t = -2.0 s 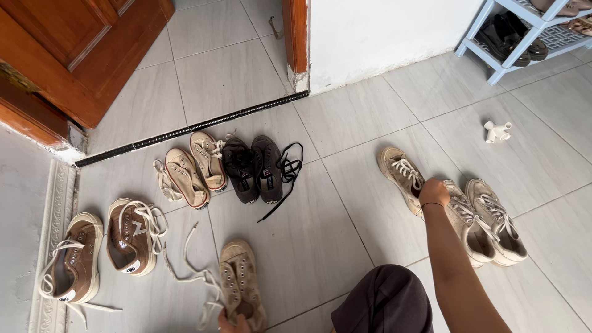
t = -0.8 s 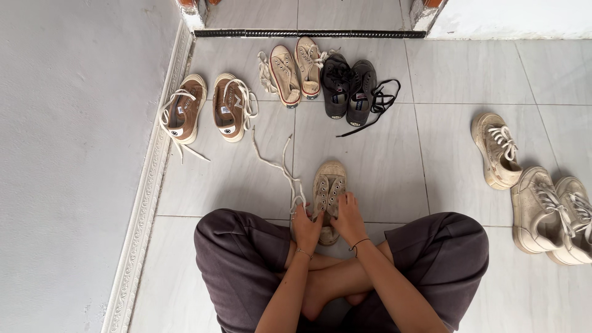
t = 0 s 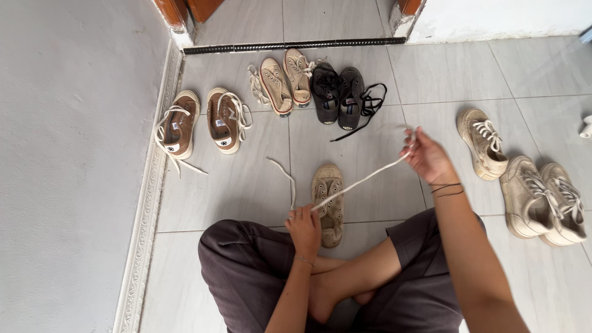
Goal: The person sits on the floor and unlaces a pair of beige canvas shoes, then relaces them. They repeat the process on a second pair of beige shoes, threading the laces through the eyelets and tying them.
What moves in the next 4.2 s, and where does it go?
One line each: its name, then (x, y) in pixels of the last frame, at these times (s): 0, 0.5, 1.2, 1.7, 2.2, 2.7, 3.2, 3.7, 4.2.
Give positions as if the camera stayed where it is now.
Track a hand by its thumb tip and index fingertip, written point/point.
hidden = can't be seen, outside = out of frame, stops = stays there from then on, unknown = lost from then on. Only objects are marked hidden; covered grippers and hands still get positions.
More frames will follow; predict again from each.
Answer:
white shoelace: (319, 204) (318, 219) (306, 228) (317, 228) (317, 230) (315, 231) (314, 232) (306, 233) (299, 160)
left hand: (315, 212)/(312, 207) (311, 212)/(306, 219) (330, 190)/(331, 184) (329, 190)/(333, 186) (333, 190)/(334, 183) (332, 191)/(334, 186) (327, 186)/(327, 187) (287, 170)/(289, 172) (200, 74)/(203, 74)
right hand: (420, 129)/(408, 137) (381, 174)/(384, 185) (347, 184)/(347, 183) (348, 183)/(349, 181) (343, 187)/(345, 185) (341, 188)/(343, 187) (338, 197)/(335, 184) (340, 202)/(340, 194) (339, 201)/(337, 192)

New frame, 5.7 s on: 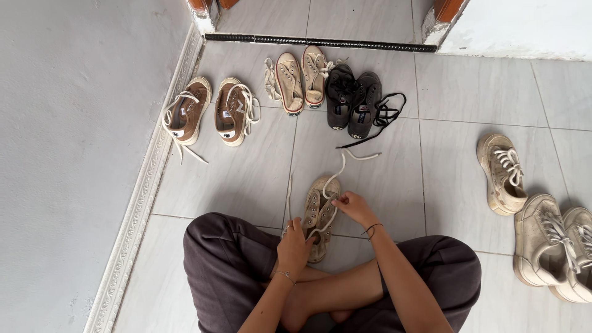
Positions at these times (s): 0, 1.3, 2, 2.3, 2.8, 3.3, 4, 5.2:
white shoelace: (328, 205) (350, 196) (348, 189) (347, 190) (343, 192) (366, 196) (364, 194) (358, 193)
left hand: (313, 239)/(298, 221) (327, 187)/(317, 181) (327, 212)/(318, 193) (323, 211)/(315, 193) (320, 208)/(315, 195) (310, 202)/(305, 190) (308, 198)/(305, 190) (311, 200)/(302, 194)
right hand: (333, 203)/(340, 203) (421, 193)/(425, 185) (371, 150)/(364, 153) (398, 115)/(390, 118) (358, 149)/(351, 146) (327, 192)/(326, 195) (325, 194)/(323, 190) (313, 185)/(304, 180)

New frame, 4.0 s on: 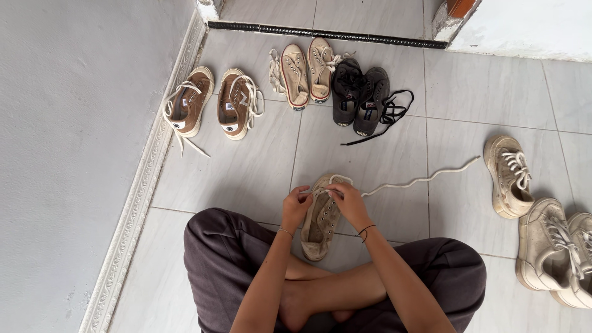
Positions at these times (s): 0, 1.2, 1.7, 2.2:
white shoelace: (368, 193) (362, 192) (354, 200) (344, 200)
right hand: (329, 192)/(327, 187) (317, 183)/(308, 177) (321, 203)/(324, 203) (321, 257)/(330, 261)

